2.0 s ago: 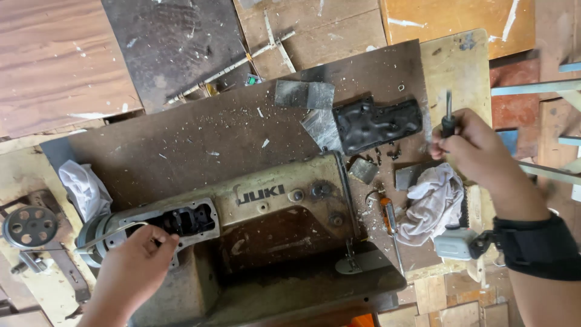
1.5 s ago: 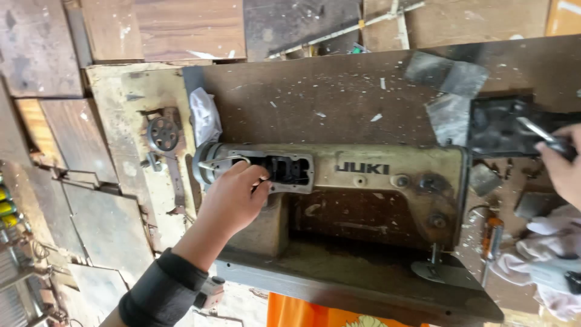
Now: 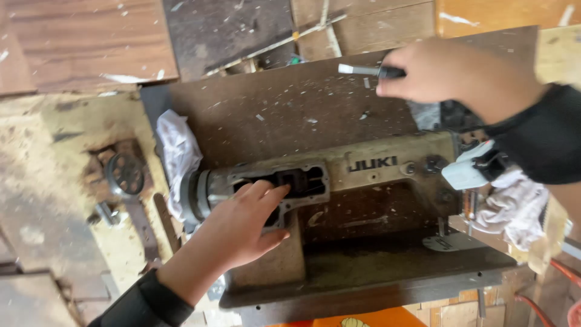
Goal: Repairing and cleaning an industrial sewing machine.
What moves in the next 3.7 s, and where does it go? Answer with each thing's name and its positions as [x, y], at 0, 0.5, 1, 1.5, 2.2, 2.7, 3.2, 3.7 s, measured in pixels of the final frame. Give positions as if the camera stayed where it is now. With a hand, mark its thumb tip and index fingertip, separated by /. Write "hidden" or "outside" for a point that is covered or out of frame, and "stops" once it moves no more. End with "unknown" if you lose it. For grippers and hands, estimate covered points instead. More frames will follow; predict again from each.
black-handled flat screwdriver: [386, 72] [567, 177] [500, 201] [498, 200] hidden hidden [502, 188] hidden
left hand: [285, 237]/[285, 184] [281, 234]/[279, 189] [277, 220]/[274, 183] [278, 222]/[276, 184] [286, 222]/[285, 185] [280, 224]/[280, 188] [274, 236]/[284, 205] [208, 305]/[187, 303]
right hand: [385, 86]/[394, 67] [538, 180]/[563, 187] [479, 207]/[490, 208] [475, 205]/[491, 204] unknown

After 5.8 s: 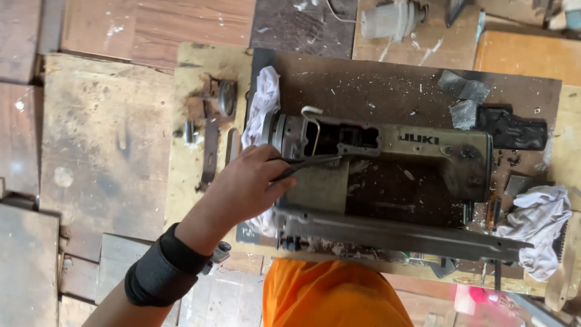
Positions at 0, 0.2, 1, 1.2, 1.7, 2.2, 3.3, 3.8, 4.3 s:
black-handled flat screwdriver: hidden [534, 177] [382, 139] [379, 143] [376, 140] [375, 138] [374, 138] [374, 139] [370, 141]
dark long-nose pliers: [300, 164] [322, 136] [317, 116] [315, 124] [321, 133] [333, 129] stops
left hand: [293, 180]/[287, 173] [311, 154]/[305, 145] [313, 123]/[297, 133] [306, 131]/[295, 140] [315, 140]/[305, 143] [331, 135]/[320, 139] [332, 135]/[323, 138] [325, 134]/[318, 136] [327, 135]/[320, 133]

